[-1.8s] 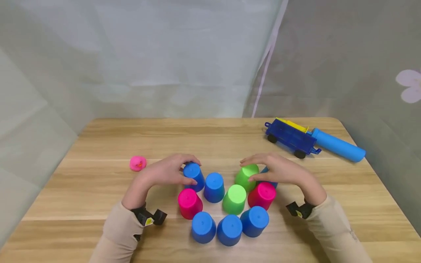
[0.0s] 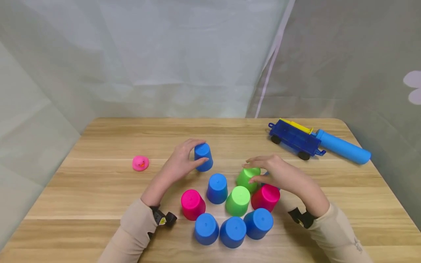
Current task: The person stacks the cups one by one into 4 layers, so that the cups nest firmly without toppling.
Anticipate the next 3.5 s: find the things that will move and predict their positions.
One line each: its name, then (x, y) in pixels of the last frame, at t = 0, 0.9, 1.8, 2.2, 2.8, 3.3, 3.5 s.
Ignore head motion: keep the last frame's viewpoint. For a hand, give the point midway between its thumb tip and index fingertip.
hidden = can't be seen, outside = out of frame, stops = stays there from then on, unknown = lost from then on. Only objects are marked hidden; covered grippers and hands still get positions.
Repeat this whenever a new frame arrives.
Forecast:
green plastic cup: (249, 178) (248, 178) (223, 157) stops
left hand: (199, 151) (217, 185) (214, 188) stops
right hand: (240, 176) (239, 176) (214, 152) (212, 151) (220, 150) (257, 163) (268, 170)

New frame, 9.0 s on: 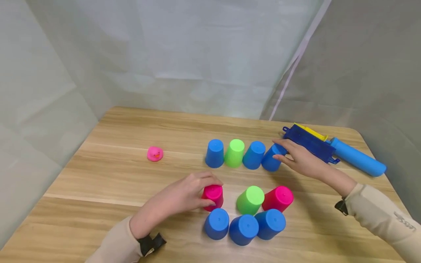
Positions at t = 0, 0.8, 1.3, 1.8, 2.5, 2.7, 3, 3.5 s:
pink plastic cup: (213, 197) (213, 197) (213, 196) (213, 196) (211, 192) (214, 184) (219, 154) (226, 135)
left hand: (211, 195) (212, 196) (211, 195) (210, 196) (208, 190) (209, 180) (212, 151) (220, 128)
right hand: (267, 149) (274, 157) (269, 192) (273, 202) stops

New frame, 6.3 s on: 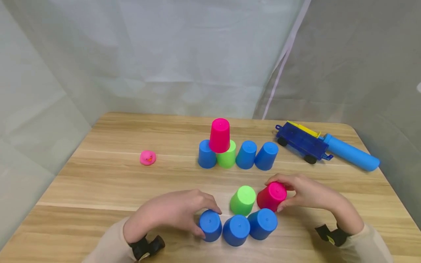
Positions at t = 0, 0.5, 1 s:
pink plastic cup: (272, 196) (273, 184) (264, 151)
right hand: (265, 198) (270, 182) (261, 148)

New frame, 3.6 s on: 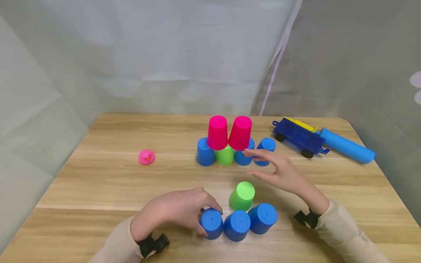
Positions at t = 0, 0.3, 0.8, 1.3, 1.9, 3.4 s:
blue plastic cup: (212, 224) (212, 224) (212, 223) (216, 206) (258, 159) (264, 132)
left hand: (207, 227) (208, 227) (208, 226) (211, 211) (248, 162) (262, 127)
right hand: (241, 165) (233, 185) (237, 193) stops

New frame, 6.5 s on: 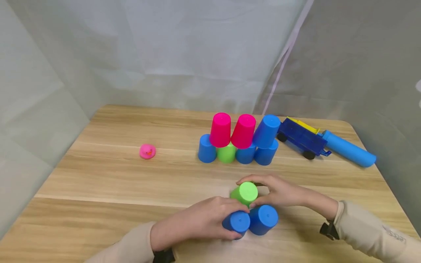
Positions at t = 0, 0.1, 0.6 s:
green plastic cup: (245, 194) (246, 191) (262, 161)
right hand: (236, 194) (239, 191) (256, 162)

